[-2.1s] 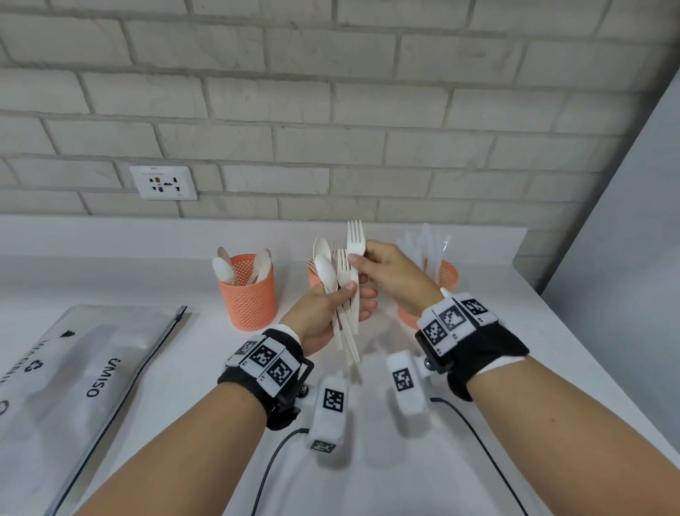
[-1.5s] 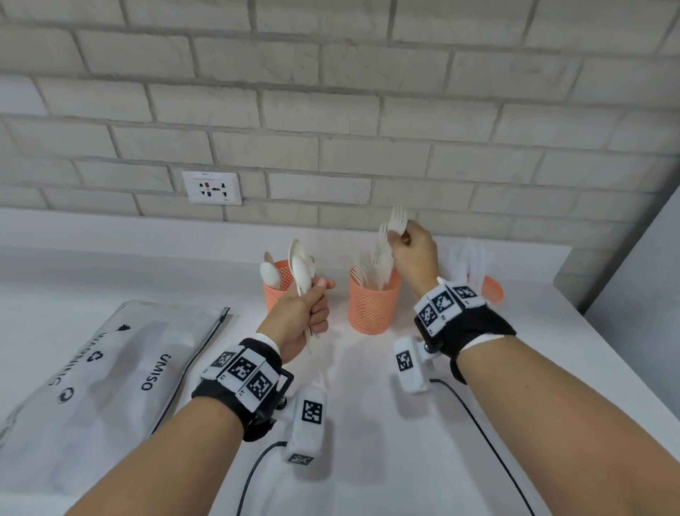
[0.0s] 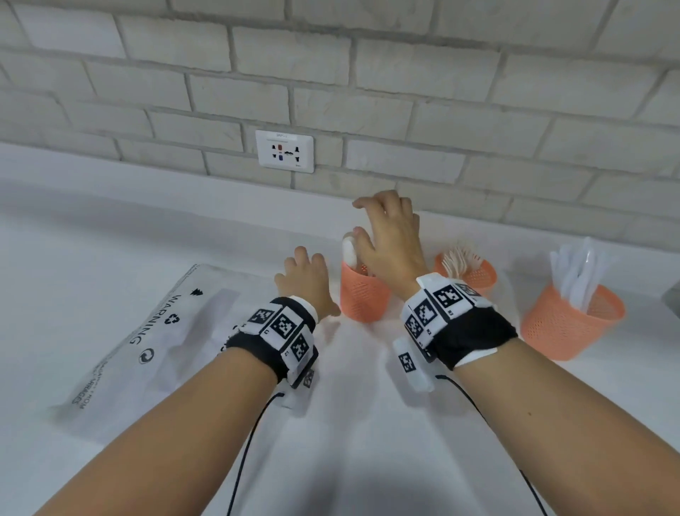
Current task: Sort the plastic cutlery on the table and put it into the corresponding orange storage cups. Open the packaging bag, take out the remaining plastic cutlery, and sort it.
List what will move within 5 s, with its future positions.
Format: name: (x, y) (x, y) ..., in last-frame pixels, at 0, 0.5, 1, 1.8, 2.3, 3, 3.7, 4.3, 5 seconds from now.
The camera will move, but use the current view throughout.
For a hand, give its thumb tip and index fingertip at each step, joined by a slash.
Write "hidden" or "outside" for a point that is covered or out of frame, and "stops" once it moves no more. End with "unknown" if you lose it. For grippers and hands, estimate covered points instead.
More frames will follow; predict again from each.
frosted plastic bag with black zipper: (175, 346) (172, 335) (221, 345) (368, 435) (524, 414) (503, 438) (511, 444) (512, 449) (521, 446)
large bunch of white plastic cutlery: hidden hidden hidden hidden hidden (532, 474) (479, 419) (482, 429) (499, 425)
left hand: (341, 306)/(316, 259) (217, 357)/(218, 328) (199, 403)/(205, 374) (570, 460)/(549, 443) (487, 446)/(458, 427) (496, 475)/(468, 445) (430, 406)/(493, 353) (430, 403)/(495, 361) (424, 379)/(475, 347)
right hand: (360, 227)/(357, 203) (306, 335)/(276, 300) (304, 371)/(306, 379) (547, 439)/(532, 444) (676, 435)/(638, 420) (585, 395)/(559, 384) (507, 460)/(490, 374) (500, 456)/(485, 407) (505, 454)/(482, 393)

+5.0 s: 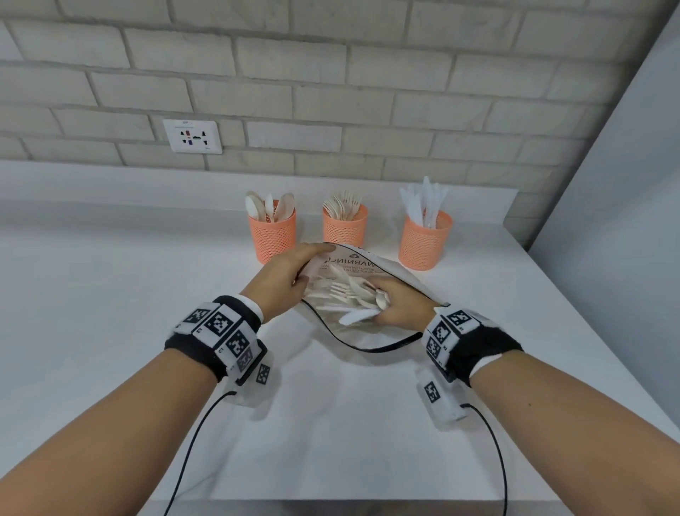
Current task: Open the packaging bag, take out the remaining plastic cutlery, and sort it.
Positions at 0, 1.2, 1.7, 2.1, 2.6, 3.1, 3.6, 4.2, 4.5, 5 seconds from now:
frosted plastic bag with black zipper: (363, 301) (357, 318) (355, 323) (357, 346) stops
large bunch of white plastic cutlery: (356, 298) (409, 219) (413, 199) (412, 213) (400, 210) (368, 216) (335, 198) (319, 192) (320, 193) (326, 195)
white plastic spoon: hidden (344, 282) (338, 228) (349, 241) (332, 227) (273, 189) hidden hidden hidden hidden
white plastic knife: hidden hidden hidden hidden hidden hidden hidden (331, 172) (331, 177) (368, 176)
left hand: (300, 274)/(331, 246) (338, 301)/(345, 288) (386, 340)/(373, 340) (355, 360)/(333, 344) (383, 249)/(348, 233) (284, 175)/(296, 180) (367, 224)/(366, 225) (343, 220)/(346, 223) (350, 214)/(352, 210) (355, 208)/(362, 210)
right hand: (364, 318)/(350, 285) (383, 237)/(401, 217) (392, 194)/(391, 197) (396, 207)/(395, 209) (383, 207)/(387, 202) (348, 222)/(350, 208) (323, 214)/(333, 203) (316, 174)/(330, 176) (337, 174)/(340, 175) (368, 162)/(362, 162)

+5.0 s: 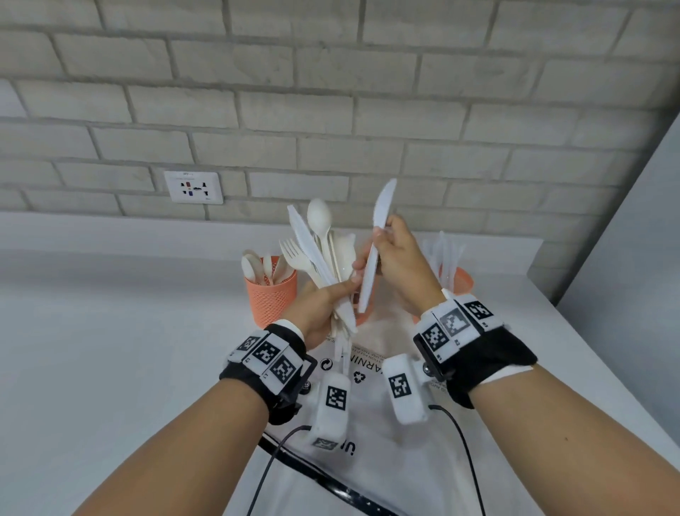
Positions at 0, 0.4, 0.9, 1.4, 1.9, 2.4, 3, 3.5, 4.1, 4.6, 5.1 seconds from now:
large bunch of white plastic cutlery: (327, 266) (327, 263) (336, 263) (336, 258) (331, 258) (335, 259) (336, 259) (367, 268) (362, 276) (343, 271) (333, 268)
white plastic knife: (376, 243) (385, 278) (384, 285) (395, 293) (410, 315) (411, 320) (456, 216) (448, 239) hidden hidden hidden
white plastic knife: hidden hidden (377, 306) (399, 315) (411, 323) (424, 348) (463, 266) hidden hidden hidden hidden
white plastic knife: hidden hidden hidden hidden hidden hidden hidden (359, 263) (369, 256) (390, 239) (400, 245)
left hand: (361, 279)/(370, 280) (360, 265)/(372, 267) (371, 267)/(376, 272) (375, 263)/(386, 272) (363, 254)/(369, 256) (367, 255)/(376, 261) (371, 270)/(374, 272) (400, 289)/(398, 294) (392, 279)/(393, 285) (369, 279)/(370, 278) (361, 275)/(365, 271)
right hand: (376, 227)/(369, 227) (357, 286)/(362, 278) (365, 279)/(352, 279) (368, 278)/(368, 294) (383, 298)/(381, 309) (384, 309)/(380, 321) (440, 240)/(445, 264) (441, 232)/(444, 236) (365, 254)/(372, 254) (400, 223)/(418, 169) (408, 250)/(398, 239)

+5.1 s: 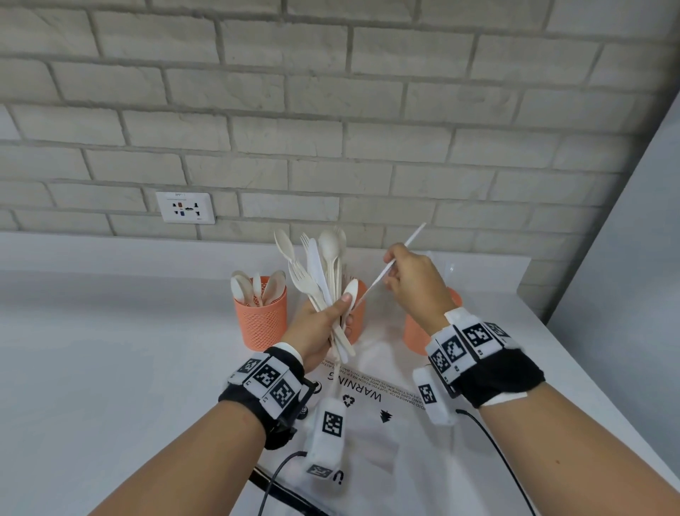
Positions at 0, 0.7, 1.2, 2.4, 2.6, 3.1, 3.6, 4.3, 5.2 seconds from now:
large bunch of white plastic cutlery: (322, 289) (331, 293) (350, 293) (333, 286) (330, 283) (322, 289) (326, 286) (307, 278) (292, 269)
white plastic knife: (388, 266) (352, 256) (467, 219) hidden hidden hidden hidden hidden hidden
white plastic knife: (320, 277) (347, 279) (456, 237) hidden hidden hidden hidden hidden hidden
white plastic fork: hidden hidden hidden (353, 267) (373, 261) (346, 259) (361, 264) (333, 265) (382, 230)
white plastic fork: hidden hidden (344, 273) (334, 268) (330, 266) (333, 270) (352, 262) (330, 267) (365, 261)
left hand: (349, 296)/(354, 292) (365, 319)/(368, 308) (374, 313)/(372, 298) (365, 312)/(366, 305) (355, 294)/(361, 296) (355, 313)/(356, 300) (345, 283)/(357, 290) (329, 290)/(340, 296) (302, 276)/(307, 275)
right hand: (396, 272)/(386, 260) (338, 272)/(339, 278) (458, 217)/(448, 213) (353, 257)/(351, 269) (379, 236)/(369, 245) (330, 271)/(333, 282) (345, 261)/(337, 262) (294, 293)/(318, 288) (365, 223)/(357, 221)

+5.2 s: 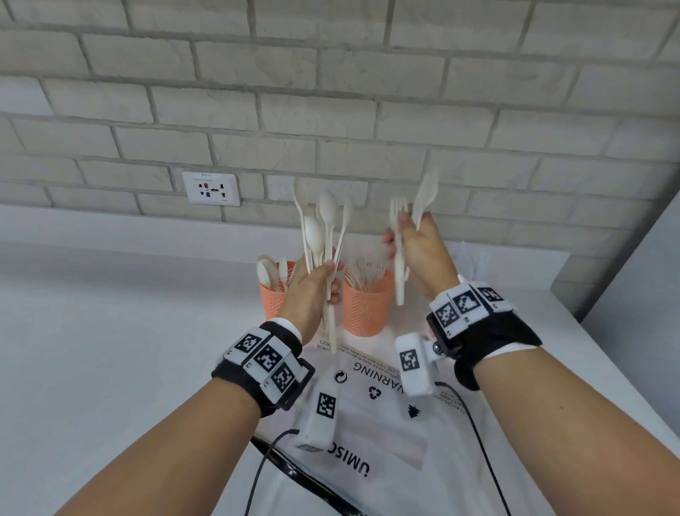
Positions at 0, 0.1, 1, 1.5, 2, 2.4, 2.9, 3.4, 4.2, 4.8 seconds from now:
large bunch of white plastic cutlery: (322, 255) (320, 253) (327, 243) (336, 258) (329, 266) (314, 289) (286, 287) (297, 287) (269, 293) (237, 275)
white plastic fork: (419, 218) (430, 206) hidden hidden hidden hidden hidden hidden hidden hidden
white plastic fork: (398, 250) (410, 232) hidden hidden hidden hidden hidden hidden hidden hidden
white plastic fork: hidden hidden hidden (347, 242) (359, 225) (398, 234) (400, 230) hidden hidden hidden
white plastic spoon: hidden hidden hidden hidden (354, 315) (356, 327) (360, 342) (360, 342) hidden hidden
left hand: (332, 263)/(337, 262) (329, 262)/(335, 261) (340, 260)/(345, 254) (347, 278)/(347, 275) (339, 275)/(345, 273) (329, 288)/(330, 279) (299, 290)/(298, 280) (307, 294)/(299, 263) (280, 278)/(286, 281) (255, 260)/(253, 269)
right hand: (401, 210)/(392, 208) (413, 201)/(409, 194) (346, 217)/(359, 201) (354, 212)/(359, 209) (395, 187)/(392, 186) (433, 202)/(429, 194) (441, 217)/(442, 205) (386, 261)/(379, 247) (308, 263)/(309, 276) (314, 308)/(309, 304)

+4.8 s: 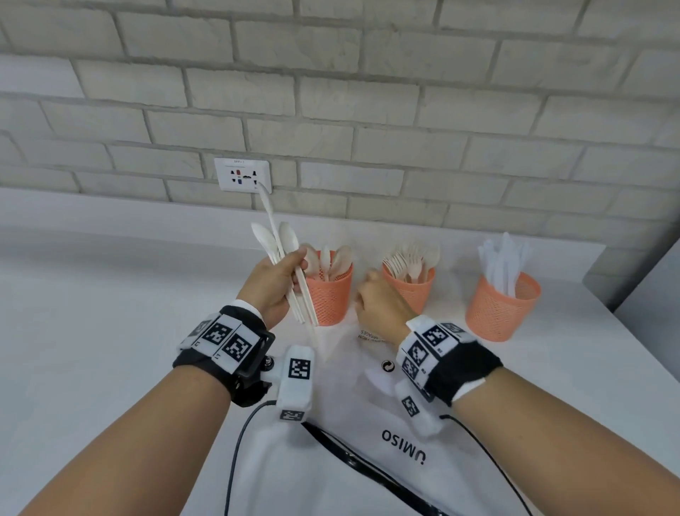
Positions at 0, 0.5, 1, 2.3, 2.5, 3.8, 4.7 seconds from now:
frosted plastic bag with black zipper: (404, 423) (404, 423) (404, 423) (404, 423) (404, 423) (409, 434) (430, 391)
large bunch of white plastic cutlery: (287, 264) (290, 263) (312, 260) (394, 219) (393, 207) (325, 270) (325, 270)
left hand: (306, 248)/(305, 258) (307, 254)/(308, 267) (333, 255)/(345, 264) (341, 280)/(302, 227) (343, 284)/(305, 226) (331, 447)/(341, 404) (380, 380)/(418, 325)
right hand: (361, 297)/(353, 294) (354, 312)/(355, 317) (348, 246)/(332, 232) (368, 221)/(368, 215) (369, 195)/(378, 190) (375, 439)/(372, 365) (458, 422)/(425, 371)

